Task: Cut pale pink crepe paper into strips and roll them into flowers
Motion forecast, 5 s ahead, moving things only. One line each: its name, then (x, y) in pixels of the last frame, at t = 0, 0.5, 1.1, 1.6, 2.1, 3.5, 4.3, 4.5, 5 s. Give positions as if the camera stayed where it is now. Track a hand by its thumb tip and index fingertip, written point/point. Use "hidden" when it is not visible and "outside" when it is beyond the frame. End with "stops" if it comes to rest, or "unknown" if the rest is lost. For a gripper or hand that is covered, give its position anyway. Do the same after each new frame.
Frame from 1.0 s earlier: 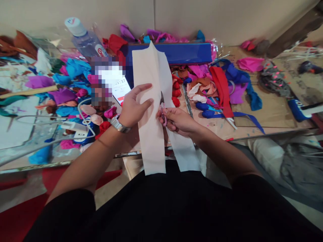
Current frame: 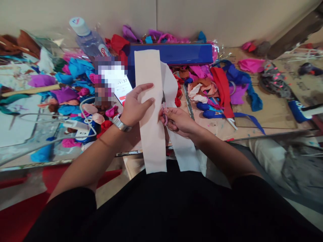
pink-handled thread snips: (165, 110) (164, 109) (165, 108) (165, 106) (165, 104) (164, 104) (164, 105) (163, 105) (163, 102)
left hand: (155, 99)/(153, 86) (155, 99)/(152, 85) (155, 100)/(153, 85) (156, 99)/(153, 85) (157, 100)/(153, 85) (154, 98)/(147, 78) (155, 98)/(147, 79) (155, 98)/(147, 79) (150, 92)/(146, 78)
right hand: (162, 108)/(161, 116) (162, 108)/(161, 116) (163, 106)/(162, 114) (163, 104)/(162, 112) (164, 102)/(162, 110) (163, 101)/(160, 110) (161, 102)/(161, 112) (161, 103)/(160, 112) (162, 101)/(157, 110)

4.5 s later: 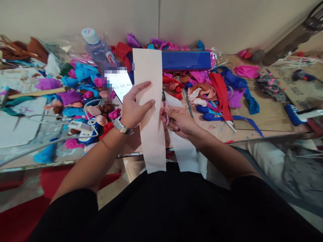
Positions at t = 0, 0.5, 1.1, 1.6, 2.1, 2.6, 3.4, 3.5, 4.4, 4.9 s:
pink-handled thread snips: (165, 108) (165, 105) (164, 106) (164, 106) (164, 106) (164, 106) (164, 107) (164, 107) (165, 108) (165, 115)
left hand: (157, 101)/(150, 83) (153, 95)/(149, 83) (155, 98)/(149, 83) (155, 99)/(150, 83) (155, 98)/(149, 83) (155, 98)/(149, 83) (155, 98)/(149, 82) (155, 98)/(149, 82) (153, 96)/(147, 82) (149, 93)/(134, 69)
right hand: (163, 105)/(162, 114) (164, 104)/(160, 113) (162, 105)/(158, 113) (161, 105)/(160, 113) (163, 104)/(159, 112) (163, 104)/(160, 113) (162, 106)/(161, 115) (162, 106)/(161, 115) (164, 106)/(161, 116) (166, 116)/(162, 124)

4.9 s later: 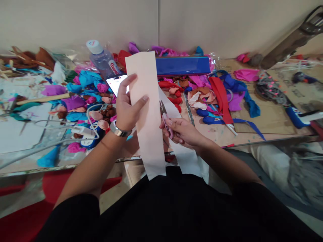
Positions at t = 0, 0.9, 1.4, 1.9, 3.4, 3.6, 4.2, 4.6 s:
pink-handled thread snips: (166, 120) (163, 109) stops
pale pink crepe paper strip: (148, 116) (149, 119) stops
pale pink crepe paper strip: (182, 148) (178, 134) (179, 130) (178, 132) (175, 134) stops
left hand: (149, 99)/(135, 76) (145, 95)/(141, 92) (146, 101)/(148, 88) stops
right hand: (166, 120)/(163, 128) (161, 111)/(159, 118) stops

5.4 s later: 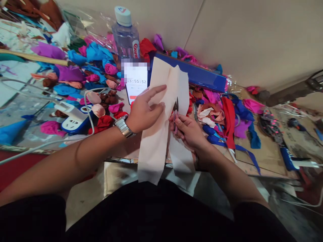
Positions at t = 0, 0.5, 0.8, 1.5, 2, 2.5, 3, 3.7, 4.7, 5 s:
pink-handled thread snips: (176, 115) (176, 115) (177, 115) (177, 114) (179, 112) (180, 112) (181, 110) (179, 111) (182, 108) (182, 108)
left hand: (163, 104)/(167, 87) (164, 105)/(168, 88) (165, 105)/(168, 88) (166, 105)/(169, 89) (168, 108)/(170, 90) (169, 109)/(172, 92) (168, 109)/(171, 92) (166, 107)/(170, 91) (168, 109)/(172, 94) (169, 109)/(172, 94)
right hand: (175, 118)/(170, 121) (175, 118)/(170, 121) (175, 117)/(171, 121) (176, 116)/(172, 120) (178, 115)/(173, 118) (179, 114)/(174, 117) (180, 113)/(175, 116) (179, 113)/(173, 116) (182, 111)/(175, 113) (182, 111)/(175, 114)

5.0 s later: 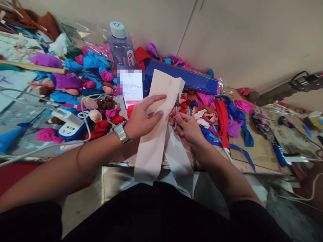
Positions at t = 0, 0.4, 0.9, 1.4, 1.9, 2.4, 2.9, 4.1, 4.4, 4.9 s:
pink-handled thread snips: (176, 111) (178, 110) (179, 109) (179, 109) (178, 110) (180, 109) (180, 109) (180, 108) stops
right hand: (176, 113)/(170, 116) (178, 112)/(172, 115) (178, 111)/(172, 115) (180, 111)/(173, 114) (178, 113)/(172, 115) (181, 111)/(173, 113) (181, 111)/(173, 113) (181, 110)/(173, 113) stops

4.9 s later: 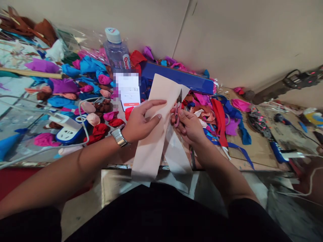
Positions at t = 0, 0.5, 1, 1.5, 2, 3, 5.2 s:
pale pink crepe paper strip: (154, 128) (155, 128) (155, 128) (155, 130) (155, 130) (155, 130) (180, 76)
left hand: (161, 116)/(165, 103) (161, 117)/(166, 104) (161, 117)/(166, 104) (162, 118)/(167, 105) (162, 118)/(166, 105) (163, 119)/(168, 106) (165, 134)/(171, 130)

